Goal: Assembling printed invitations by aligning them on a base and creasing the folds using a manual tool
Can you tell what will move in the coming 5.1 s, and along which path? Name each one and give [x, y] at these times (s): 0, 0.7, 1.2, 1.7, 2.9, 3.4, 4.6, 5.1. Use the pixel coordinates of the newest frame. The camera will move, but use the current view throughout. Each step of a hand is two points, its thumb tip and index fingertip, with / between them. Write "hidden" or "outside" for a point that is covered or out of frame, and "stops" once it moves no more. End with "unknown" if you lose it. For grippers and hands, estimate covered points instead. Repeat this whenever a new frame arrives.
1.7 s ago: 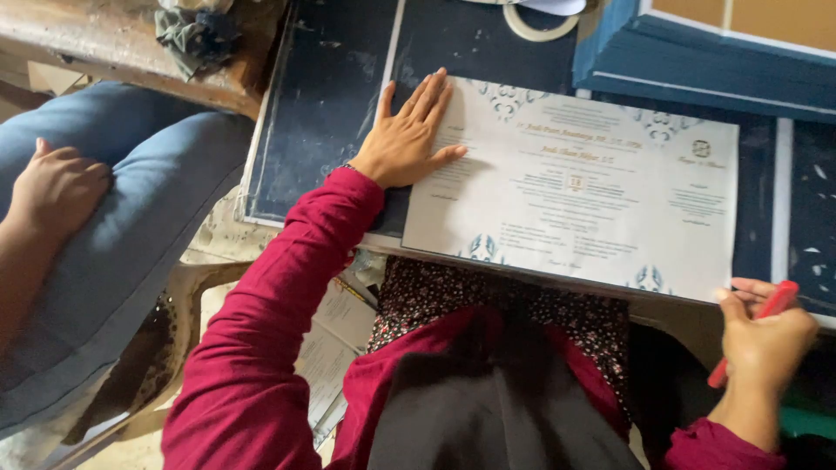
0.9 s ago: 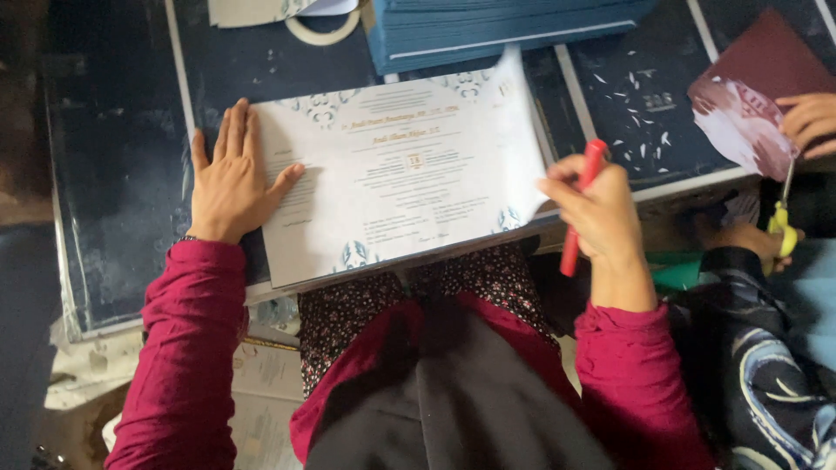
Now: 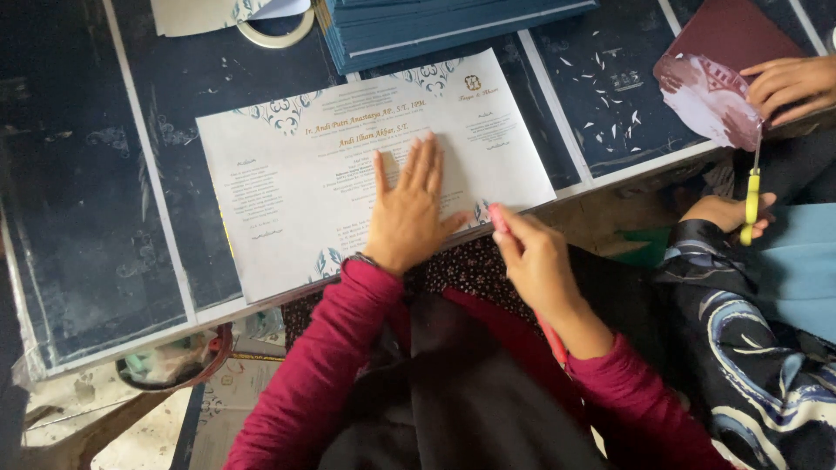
red creasing tool: [530, 287] [461, 149] [463, 155] [511, 292] [444, 239] [427, 253] [403, 299] [333, 205]
white printed invitation sheet: [375, 174] [375, 174] [375, 174] [375, 174] [386, 165] [384, 170] [374, 172] [348, 181]
left hand: [477, 214]/[440, 149] [474, 232]/[434, 151] [476, 243]/[432, 152] [475, 251]/[434, 155] [262, 250]/[230, 229] [274, 310]/[246, 297] [250, 290]/[239, 298] [247, 290]/[237, 300]
right hand: [494, 232]/[491, 204] [433, 93]/[426, 86] [432, 98]/[430, 92] [486, 248]/[484, 215] [424, 192]/[412, 166] [397, 205]/[390, 181] [376, 246]/[364, 224] [292, 161]/[287, 141]

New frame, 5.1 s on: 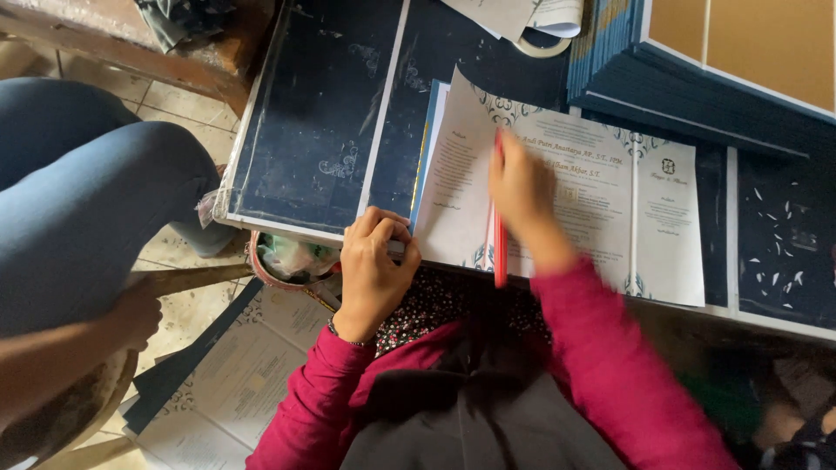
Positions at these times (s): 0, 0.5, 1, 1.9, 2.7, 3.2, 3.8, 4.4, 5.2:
red creasing tool: [499, 209] [495, 321] [488, 289] hidden [684, 354] [732, 209] [732, 240] [691, 264] [646, 166]
left hand: [413, 241]/[405, 246] [414, 241]/[407, 249] [414, 243]/[406, 248] [406, 245]/[406, 248] [449, 215]/[444, 169] [440, 212]/[437, 172] [437, 200]/[433, 171] [435, 193]/[428, 174] [431, 192]/[420, 174]
right hand: [493, 155]/[495, 136] [490, 257]/[493, 236] [488, 226]/[492, 210] [514, 130]/[511, 100] [687, 306]/[694, 282] [694, 173]/[691, 166] [690, 205]/[680, 195] [645, 241]/[631, 224] [598, 144]/[593, 132]

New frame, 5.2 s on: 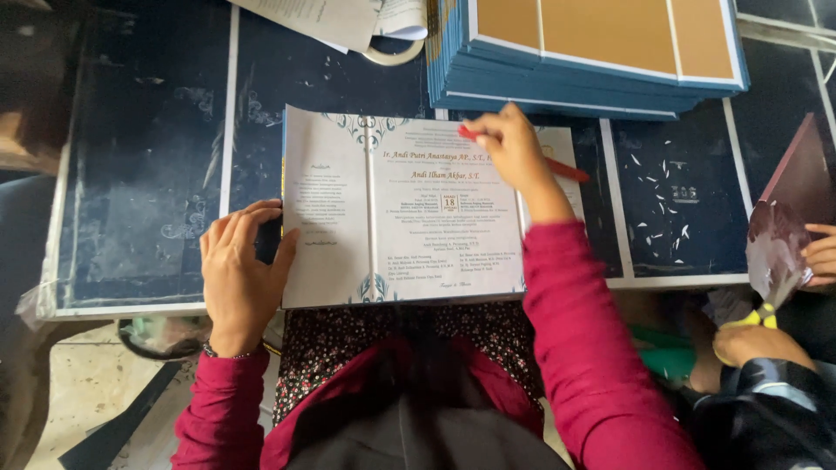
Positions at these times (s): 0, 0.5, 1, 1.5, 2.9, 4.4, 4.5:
red creasing tool: [525, 154] [502, 207] [478, 275] [448, 234] [389, 285] hidden hidden
left hand: [296, 230]/[277, 215] [296, 230]/[272, 214] [298, 232]/[274, 214] [292, 232]/[270, 215] [279, 233]/[276, 217] [286, 239]/[287, 225] [287, 233]/[290, 219]
right hand: [477, 139]/[468, 129] [452, 195]/[463, 202] [430, 281]/[409, 276] [403, 226]/[414, 230] [340, 297]/[307, 300] [282, 116]/[284, 117] [344, 134]/[337, 113]

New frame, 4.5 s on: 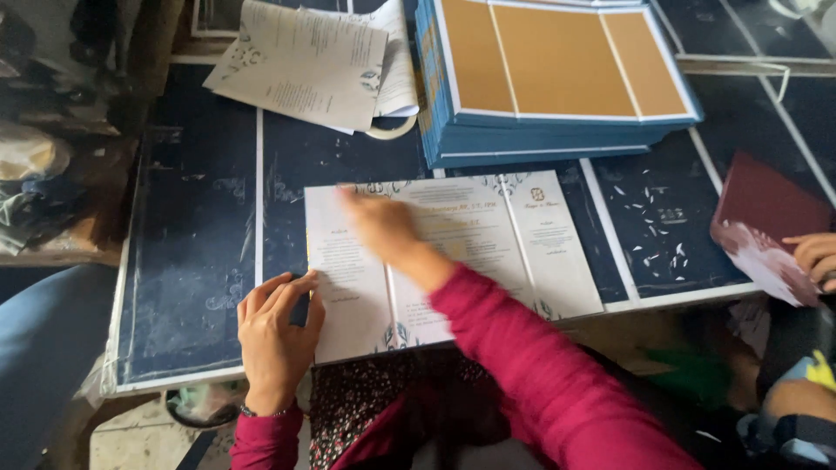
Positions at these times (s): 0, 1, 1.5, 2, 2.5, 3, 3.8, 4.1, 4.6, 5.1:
red creasing tool: hidden [554, 221] [335, 226] [314, 363] [498, 398] [560, 360] [645, 355] [596, 364] [599, 362] [665, 335]
left hand: [315, 294]/[317, 281] [312, 292]/[314, 285] [273, 304]/[280, 298] [358, 279]/[321, 231] [372, 273]/[330, 221] stops
right hand: [356, 202]/[348, 185] [556, 181]/[555, 172] [319, 220]/[300, 208] [337, 391]/[320, 379] [475, 354]/[471, 325] [551, 331]/[541, 305] [640, 316]/[634, 289] [622, 324]/[622, 316] [614, 334]/[587, 327] [622, 315]/[611, 296]

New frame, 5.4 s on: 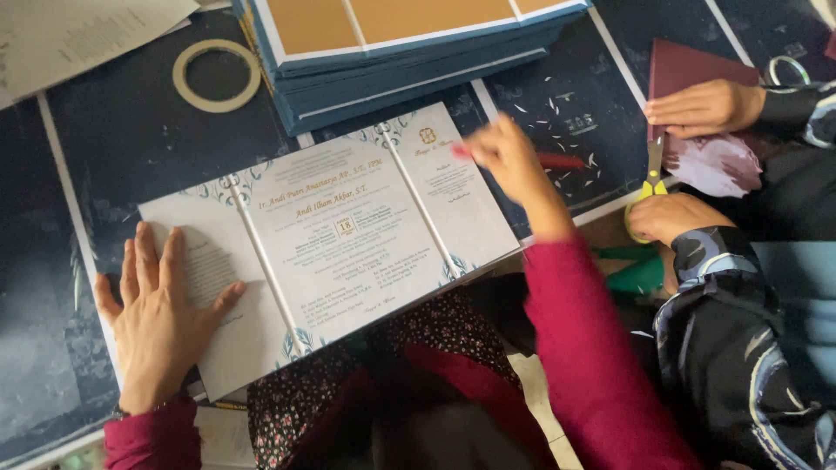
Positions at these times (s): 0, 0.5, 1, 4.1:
red creasing tool: [520, 157] [555, 244] [453, 130] hidden
white printed invitation sheet: [340, 239] [344, 240] [364, 222] hidden
left hand: [241, 288]/[174, 233] [236, 291]/[160, 236] [118, 296]/[122, 276] [221, 311]/[217, 325]
right hand: [471, 152]/[464, 149] [507, 233]/[490, 223] [444, 130]/[436, 114] unknown

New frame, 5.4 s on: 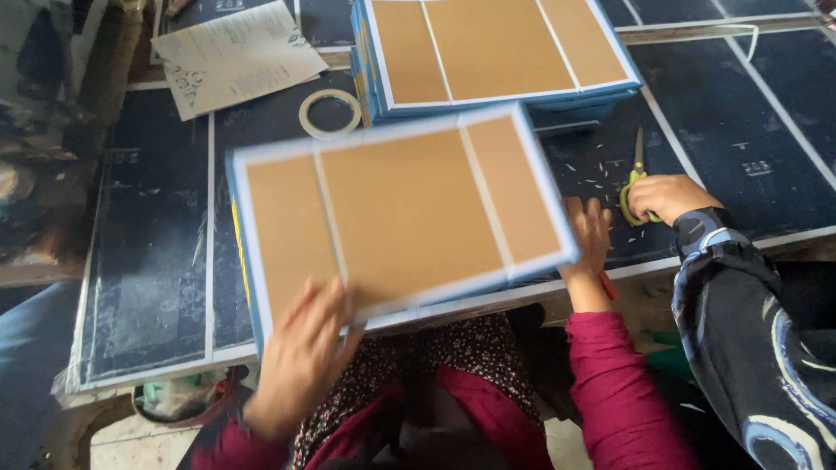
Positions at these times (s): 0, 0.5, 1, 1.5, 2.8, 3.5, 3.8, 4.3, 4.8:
red creasing tool: [601, 274] [516, 208] [505, 191] [562, 326] [418, 318] [387, 203] [387, 201] [472, 262] [533, 279]
blue-edged brown cover board: [402, 219] [390, 258] [385, 244] stops
white printed invitation sheet: [238, 59] [238, 59] [238, 59] [238, 59] [238, 59] [238, 59] [238, 59] [233, 53] [278, 68]
left hand: [362, 318]/[358, 296] [441, 333]/[428, 271] [453, 331]/[446, 257] [459, 314]/[443, 253] [349, 340]/[332, 259] [353, 355]/[330, 261] [335, 320]/[330, 260] [267, 101]/[275, 100] [183, 116]/[195, 116]
right hand: [562, 213]/[570, 198] [473, 186]/[482, 188] [453, 174]/[457, 175] [494, 304]/[515, 314] [343, 328]/[352, 325] [333, 187]/[341, 187] [323, 187]/[329, 188] [452, 270]/[474, 272] [512, 285]/[531, 295]

